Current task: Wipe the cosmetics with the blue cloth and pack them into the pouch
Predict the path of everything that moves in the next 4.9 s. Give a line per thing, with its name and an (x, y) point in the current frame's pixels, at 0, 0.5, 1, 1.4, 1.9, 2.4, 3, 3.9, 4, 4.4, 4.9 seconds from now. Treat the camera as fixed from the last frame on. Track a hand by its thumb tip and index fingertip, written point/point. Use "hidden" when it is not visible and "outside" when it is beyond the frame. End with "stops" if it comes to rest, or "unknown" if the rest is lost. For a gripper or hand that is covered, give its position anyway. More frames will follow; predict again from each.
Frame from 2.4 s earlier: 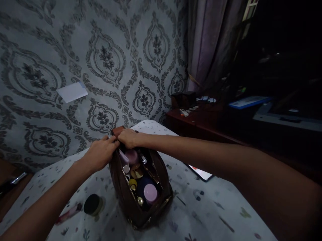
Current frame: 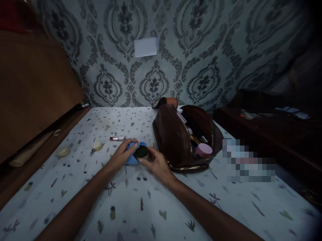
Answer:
blue cloth: (133, 154) (131, 149) (138, 151) (134, 150) (134, 153) (141, 147) (136, 153) (136, 156) (135, 156) (137, 155) (135, 153)
green jar with dark lid: (142, 154) (145, 151) (145, 154) (143, 152) (145, 151) (148, 149) (141, 159) (142, 155) (142, 155) (146, 156) (143, 157)
left hand: (136, 145)/(138, 143) (135, 146)/(133, 141) (146, 156)/(144, 147) (143, 153)/(140, 146) (142, 151)/(136, 145) (143, 157)/(145, 149) (143, 153)/(143, 153) (139, 145)/(140, 151) (138, 146)/(140, 150) (146, 160)/(141, 147) (142, 153)/(140, 150)
right hand: (139, 158)/(140, 150) (142, 155)/(145, 147) (140, 160)/(143, 149) (138, 164)/(142, 150) (140, 159)/(143, 148) (143, 156)/(145, 156) (139, 167)/(138, 155) (140, 161)/(141, 153) (140, 160)/(141, 153) (149, 149)/(143, 164) (145, 153)/(142, 149)

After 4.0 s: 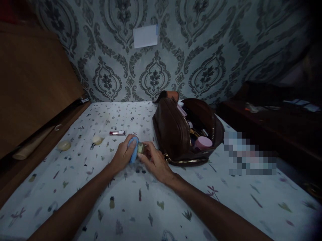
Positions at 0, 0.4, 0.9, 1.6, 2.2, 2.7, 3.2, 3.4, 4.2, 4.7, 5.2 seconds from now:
blue cloth: (134, 149) (135, 148) (133, 146) (136, 147) (135, 146) (133, 145) (135, 152) (134, 150) (140, 139) (169, 125) (159, 139)
green jar with dark lid: (140, 149) (144, 149) (141, 150) (142, 148) (144, 149) (146, 142) (146, 143) (142, 148) (139, 153) (200, 120) (192, 123)
left hand: (136, 139)/(139, 143) (144, 153)/(140, 140) (140, 147)/(138, 143) (146, 156)/(140, 136) (142, 151)/(137, 140) (143, 147)/(139, 143) (139, 145)/(139, 146) (135, 137)/(140, 139) (135, 137)/(138, 144) (168, 102)/(165, 121) unknown
right hand: (138, 153)/(140, 147) (147, 142)/(142, 157) (143, 146)/(140, 143) (145, 147)/(144, 143) (149, 146)/(143, 138) (146, 150)/(146, 136) (142, 152)/(146, 137) (141, 156)/(140, 141) (142, 148)/(143, 154) (204, 129)/(201, 109) (192, 125)/(196, 118)

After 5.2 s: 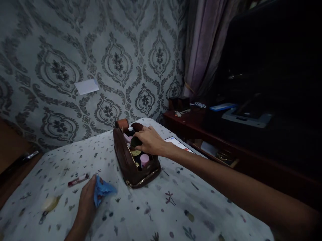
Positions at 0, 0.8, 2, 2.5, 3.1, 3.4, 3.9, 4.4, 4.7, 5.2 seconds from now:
blue cloth: (107, 174) (106, 192) (107, 191) (106, 189) (46, 196) (46, 198) (81, 206) (77, 206) (80, 200) (82, 199)
small jar with yellow lid: (50, 204) (50, 204) (50, 204) (50, 204) (69, 198) (79, 195) (94, 190) (97, 196) (101, 191) (99, 192)
right hand: (135, 147)/(137, 140) (136, 149)/(133, 142) (149, 151)/(145, 156) (118, 176)/(105, 180) (71, 216)/(73, 214) (74, 217)/(78, 213) (82, 206)/(90, 189) (82, 214)/(88, 194) (89, 206)/(90, 186) (86, 205)/(91, 188)

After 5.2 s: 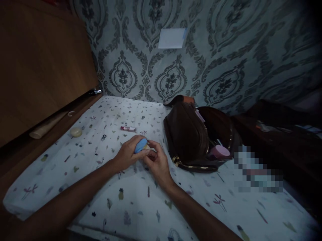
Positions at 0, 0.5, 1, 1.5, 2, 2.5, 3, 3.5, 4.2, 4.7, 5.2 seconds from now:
blue cloth: (140, 145) (140, 145) (137, 146) (141, 146) (138, 147) (140, 146) (137, 143) (140, 148) (148, 150) (189, 151) (203, 164)
small jar with yellow lid: (146, 149) (144, 154) (144, 152) (146, 153) (144, 150) (143, 151) (139, 155) (142, 152) (157, 138) (209, 123) (214, 138)
left hand: (149, 149)/(147, 142) (146, 144)/(141, 151) (144, 140)/(140, 148) (147, 143)/(147, 146) (145, 139)/(140, 148) (144, 141)/(142, 147) (143, 138)/(139, 145) (146, 141)/(142, 148) (153, 129)/(150, 141) (203, 133)/(196, 138) (214, 162)/(218, 149)
right hand: (143, 152)/(145, 142) (142, 158)/(145, 153) (140, 156)/(144, 148) (148, 146)/(145, 153) (142, 152)/(144, 149) (147, 146)/(145, 151) (138, 161)/(140, 147) (138, 160)/(144, 148) (157, 146)/(161, 132) (220, 129)/(221, 114) (224, 140)/(218, 139)

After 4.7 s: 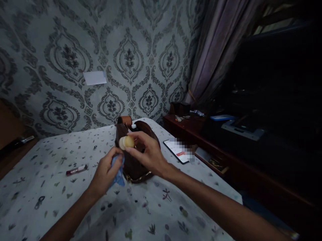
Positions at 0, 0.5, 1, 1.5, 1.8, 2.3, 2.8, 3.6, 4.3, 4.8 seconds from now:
blue cloth: (118, 173) (136, 175) (138, 183) (139, 184) (139, 184) (139, 188) (109, 188) (89, 185) hidden hidden
small jar with yellow lid: (127, 143) (143, 147) (144, 148) stops
small jar with yellow lid: outside outside outside outside outside outside outside outside outside (28, 204)
left hand: (122, 154)/(124, 157) (141, 170)/(145, 156) (144, 180)/(149, 166) (146, 183)/(151, 167) (146, 182)/(152, 168) (144, 187)/(146, 167) (112, 185)/(114, 179) (89, 183)/(91, 178) (54, 179)/(57, 176) outside
right hand: (127, 148)/(126, 136) (145, 148)/(143, 148) (146, 149)/(144, 149) (146, 150)/(143, 148) (150, 145)/(145, 147) (150, 145)/(147, 148) (137, 166)/(132, 166) (94, 190)/(91, 187) (96, 189)/(95, 187) (96, 190)/(95, 190)

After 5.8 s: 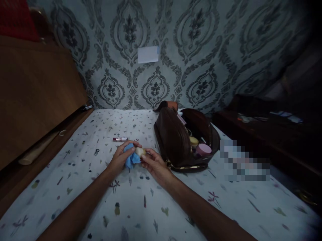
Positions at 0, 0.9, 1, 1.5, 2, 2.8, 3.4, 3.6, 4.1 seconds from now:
blue cloth: (131, 156) (132, 152) (137, 159) (138, 158) (135, 159) stops
small jar with yellow lid: (140, 152) (142, 157) (144, 156) (145, 157) (139, 156) (140, 158) (142, 153) stops
left hand: (136, 147)/(138, 145) (129, 142)/(130, 138) (139, 150)/(142, 145) (143, 156)/(145, 149) (141, 155)/(139, 153) (140, 151)/(139, 154) (141, 154)/(143, 147) stops
right hand: (142, 154)/(143, 151) (138, 161)/(143, 150) (139, 162)/(145, 154) (141, 161)/(144, 150) (142, 163)/(141, 152) (138, 164)/(142, 154) (144, 154)/(145, 151) (144, 154)/(145, 150) (142, 157)/(145, 148)

